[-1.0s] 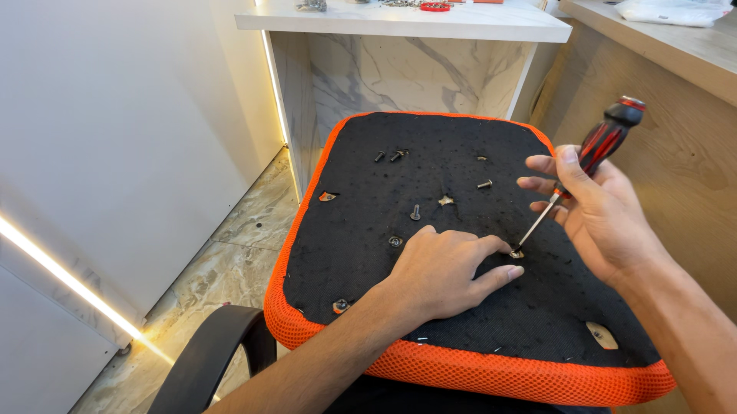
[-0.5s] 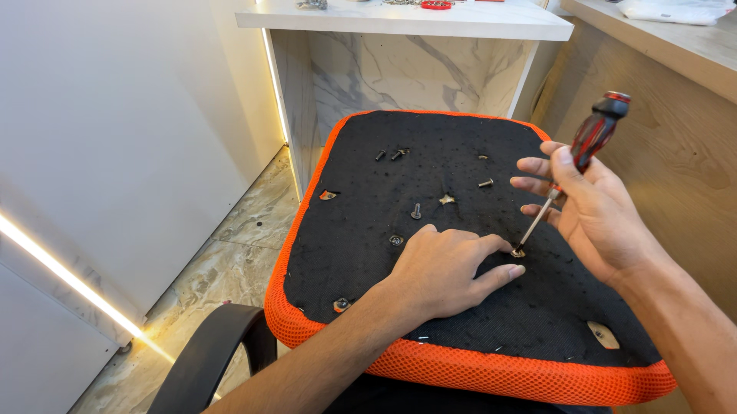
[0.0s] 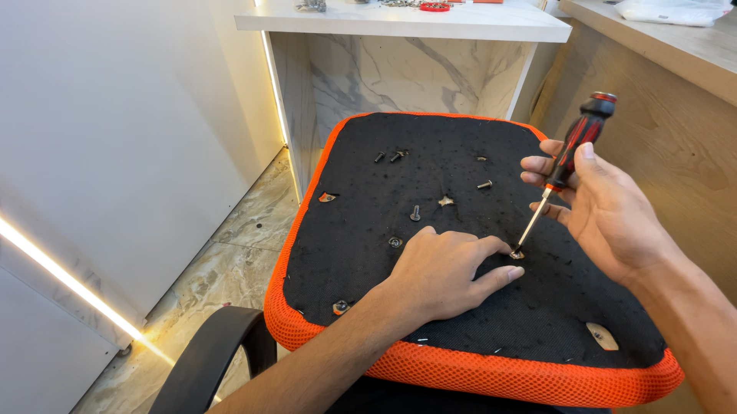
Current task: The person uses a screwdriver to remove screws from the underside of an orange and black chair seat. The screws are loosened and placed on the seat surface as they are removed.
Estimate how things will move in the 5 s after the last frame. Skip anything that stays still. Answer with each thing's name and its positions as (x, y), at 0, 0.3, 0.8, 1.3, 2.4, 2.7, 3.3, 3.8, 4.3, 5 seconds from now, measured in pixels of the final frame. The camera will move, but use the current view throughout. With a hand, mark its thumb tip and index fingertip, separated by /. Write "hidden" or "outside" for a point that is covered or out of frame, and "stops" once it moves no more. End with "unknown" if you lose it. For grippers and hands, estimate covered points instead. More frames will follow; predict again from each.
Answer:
left hand: (518, 277)/(502, 259) (519, 278)/(504, 259) (519, 277)/(503, 258) (519, 276)/(503, 258) (517, 277)/(502, 258) (517, 277)/(502, 259) (517, 276)/(502, 257) (514, 267)/(497, 203) (514, 279)/(497, 238) (513, 279)/(499, 241)
right hand: (589, 146)/(549, 151) (572, 151)/(554, 158) (566, 156)/(545, 157) (567, 156)/(542, 150) (575, 152)/(553, 151) (575, 158)/(551, 151) (578, 153)/(552, 152) (567, 156)/(551, 157) (562, 159)/(559, 159) (585, 150)/(550, 148)

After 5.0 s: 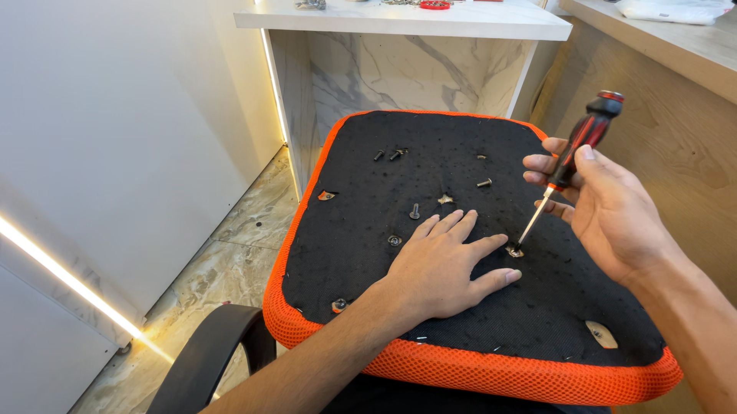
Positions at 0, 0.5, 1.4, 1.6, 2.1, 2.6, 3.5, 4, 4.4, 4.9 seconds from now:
red and black screwdriver: (568, 162) (563, 161) (569, 160) (580, 165) (576, 164) (585, 167) (589, 168) (574, 158) (588, 165) (577, 160)
left hand: (515, 279)/(501, 240) (515, 279)/(501, 239) (515, 279)/(501, 240) (516, 278)/(501, 240) (516, 280)/(502, 241) (516, 280)/(503, 241) (532, 300)/(516, 248) (530, 301)/(524, 261) (527, 301)/(522, 261) (528, 299)/(516, 255)
right hand: (587, 149)/(552, 148) (578, 153)/(550, 149) (587, 150)/(556, 149) (575, 150)/(564, 158) (565, 155)/(551, 163) (569, 153)/(554, 153) (578, 145)/(562, 147) (569, 153)/(549, 148) (568, 157)/(566, 153) (564, 156)/(557, 158)

